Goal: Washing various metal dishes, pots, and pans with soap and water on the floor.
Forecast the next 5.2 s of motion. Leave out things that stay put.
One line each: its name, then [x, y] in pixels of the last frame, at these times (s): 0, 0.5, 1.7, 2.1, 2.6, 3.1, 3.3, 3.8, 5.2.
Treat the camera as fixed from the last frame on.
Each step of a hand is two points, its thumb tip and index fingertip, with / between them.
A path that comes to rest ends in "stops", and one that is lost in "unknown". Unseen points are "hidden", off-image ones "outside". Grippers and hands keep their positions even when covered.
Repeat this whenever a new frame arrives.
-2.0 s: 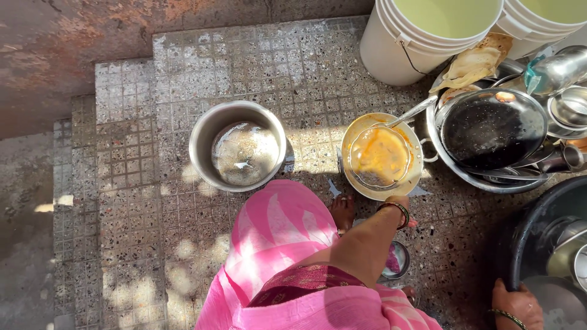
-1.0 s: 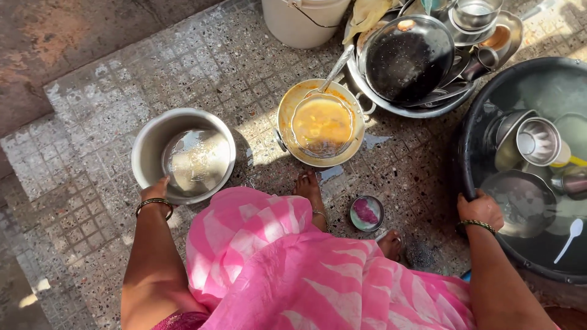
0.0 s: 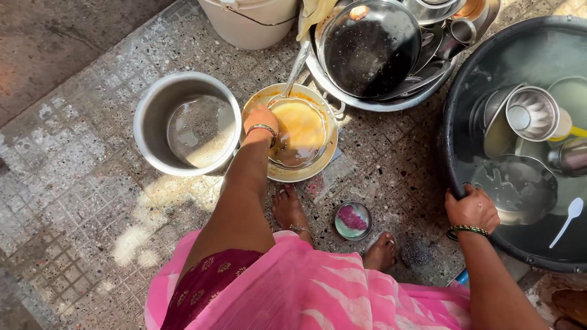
scalloped steel plate: [294, 132] [295, 130] [306, 165] [312, 150] [303, 135] [295, 91] [298, 93] [311, 124] [344, 170]
pink scrubbing cloth: [351, 218] [351, 218] [351, 218] [351, 218] [351, 218] [351, 218] [351, 218] hidden [324, 215]
left hand: [268, 115]/[262, 111] [265, 121]/[262, 122] [287, 164]/[288, 158] [286, 122]/[282, 117] [272, 102]/[275, 95] [236, 74]/[236, 66] [244, 108]/[240, 87] [273, 150]/[268, 132] [322, 154]/[310, 128]
right hand: [449, 192]/[464, 186] [452, 191]/[467, 187] [389, 135]/[375, 133] [486, 168]/[476, 167] [368, 179]/[369, 173] [366, 213]/[365, 202] [367, 213]/[360, 199] [369, 210]/[363, 201] [346, 181]/[346, 168]

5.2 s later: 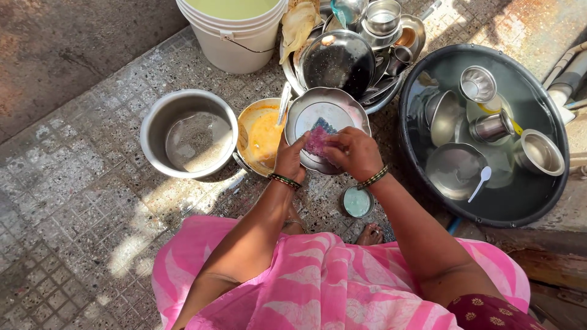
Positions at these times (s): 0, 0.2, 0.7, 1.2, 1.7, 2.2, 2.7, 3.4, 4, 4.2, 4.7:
scalloped steel plate: [327, 128] [330, 133] [331, 134] [336, 143] [334, 142] [334, 143] [337, 147] [339, 145] [326, 140] [335, 147] [339, 156]
pink scrubbing cloth: [317, 141] [321, 140] [338, 149] [379, 122] [376, 144] [364, 174] [370, 180] [373, 167] [376, 156] [380, 134] [344, 122]
blue scouring pad: [323, 126] [326, 129] [325, 137] [355, 137] [352, 135] [344, 145] [337, 158] [337, 156] [315, 148] [323, 155] [327, 161]
left hand: [307, 135]/[296, 119] [312, 146]/[301, 122] [309, 150]/[302, 124] [311, 145]/[307, 129] [310, 141]/[306, 128] [306, 137]/[306, 129] [308, 138]/[311, 132] [325, 151]/[309, 132] [307, 144]/[297, 131] [306, 139]/[306, 137] [307, 142]/[310, 142]
right hand: [328, 147]/[328, 138] [326, 153]/[329, 145] [357, 132]/[353, 135] [389, 113]/[385, 114] [366, 138]/[371, 136] [347, 153]/[347, 146] [345, 154]/[346, 149] [350, 165]/[343, 155] [366, 151]/[363, 140] [370, 131]/[378, 116] [348, 137]/[339, 126]

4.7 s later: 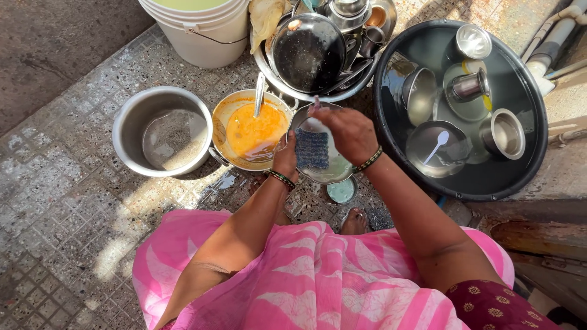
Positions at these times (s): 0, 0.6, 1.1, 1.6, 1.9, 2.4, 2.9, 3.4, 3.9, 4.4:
scalloped steel plate: [323, 143] [326, 142] [315, 140] [319, 141] [312, 140] [317, 147] [292, 120] [294, 128] [294, 121] [300, 129]
pink scrubbing cloth: [317, 108] [315, 136] [296, 167] [324, 148] [314, 164] [326, 128] [293, 144] [327, 141] [301, 152] [333, 149]
left hand: [290, 131]/[293, 131] [292, 130]/[297, 126] [283, 130]/[289, 125] [290, 130]/[292, 125] [282, 131]/[286, 124] [288, 133]/[291, 126] [276, 130]/[279, 126] [276, 136]/[272, 127] [283, 140]/[275, 128] [278, 138]/[276, 129]
right hand: [326, 123]/[316, 112] [306, 155]/[314, 121] [301, 176]/[297, 144] [317, 172]/[319, 141] [313, 188]/[310, 153] [309, 164]/[315, 130] [306, 157]/[299, 147] [319, 156]/[317, 148] [310, 159]/[308, 150] [323, 158]/[322, 153]

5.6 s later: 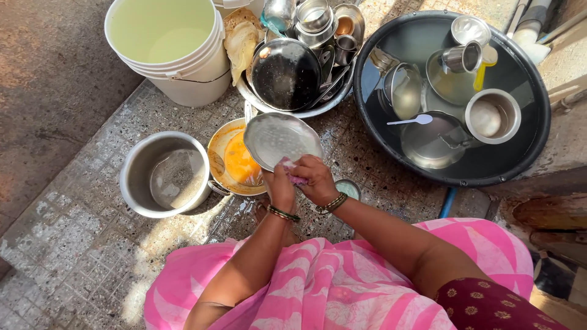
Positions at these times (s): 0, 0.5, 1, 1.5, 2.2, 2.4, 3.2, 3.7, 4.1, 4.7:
scalloped steel plate: [283, 144] [289, 156] [313, 176] [301, 165] [321, 178] stops
pink scrubbing cloth: [293, 172] [322, 169] [326, 132] [311, 178] [331, 135] [335, 139] [331, 142] [321, 147] [336, 139] [326, 139]
left hand: [278, 164]/[271, 153] [268, 164]/[270, 158] [303, 169]/[305, 157] [296, 165]/[299, 162] [315, 194]/[319, 183] stops
right hand: [297, 178]/[294, 171] [316, 174]/[315, 165] [323, 144]/[325, 134] [317, 155]/[320, 135] [331, 144]/[321, 142] [334, 142]/[323, 141] [330, 146]/[319, 143] [324, 151]/[313, 150] [337, 138]/[326, 134] [326, 142]/[316, 142]

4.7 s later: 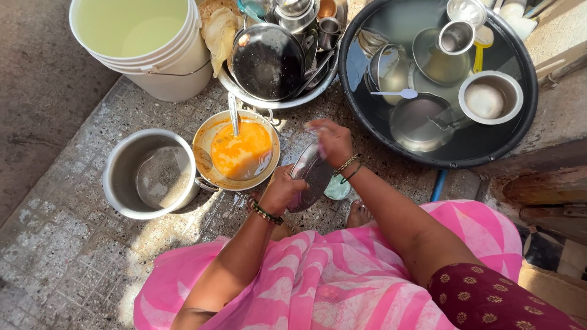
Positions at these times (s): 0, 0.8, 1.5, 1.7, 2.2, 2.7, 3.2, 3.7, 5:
scalloped steel plate: [310, 174] [311, 178] [324, 142] [343, 133] [347, 126] [348, 131] stops
steel ladle: [233, 116] [233, 116] [233, 116] [233, 116] [237, 96] [220, 129] [241, 147] [256, 141] [252, 137]
pink scrubbing cloth: [314, 131] [307, 138] [333, 144] [342, 150] [347, 154] [346, 176] [345, 182] [359, 187] [359, 187]
left hand: [307, 184]/[312, 172] [308, 184]/[310, 170] [274, 171]/[269, 166] [259, 160]/[261, 156] [246, 139]/[247, 133] [229, 140]/[226, 140] [239, 167]/[240, 163] [241, 172]/[241, 174] [243, 173]/[243, 172]
right hand: [315, 133]/[305, 133] [314, 140]/[304, 137] [337, 152]/[333, 144] [346, 153]/[339, 153] [354, 161]/[347, 149] [350, 179]/[350, 178] [350, 194]/[346, 187] [261, 190]/[248, 155] [262, 182]/[256, 158]

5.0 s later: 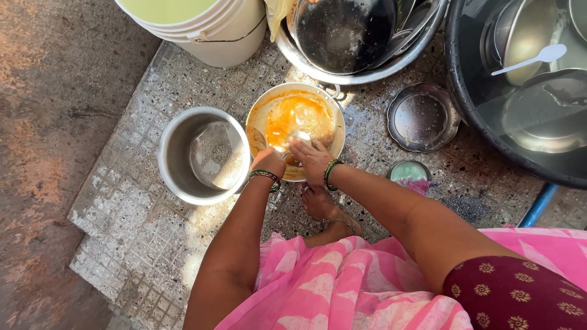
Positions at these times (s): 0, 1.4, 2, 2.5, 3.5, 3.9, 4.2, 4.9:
steel ladle: [286, 149] [337, 154] [352, 172] [347, 168] [344, 167] [343, 170] [347, 167] [344, 156]
pink scrubbing cloth: [415, 187] [382, 177] [356, 144] [361, 137] [354, 148] [356, 146] [355, 131] [346, 159]
left hand: [279, 160]/[278, 159] [326, 170]/[321, 152] [345, 176]/[343, 162] [336, 175]/[340, 161] [339, 168]/[339, 162] [341, 171]/[339, 160] [342, 171]/[340, 160] [319, 138]/[322, 154]
right hand: [300, 171]/[293, 142] [383, 173]/[383, 167] [360, 142]/[358, 136] [360, 139]/[360, 130] [360, 129]/[360, 131] [340, 153]/[341, 146] [345, 133]/[348, 123] [340, 142]/[333, 153]

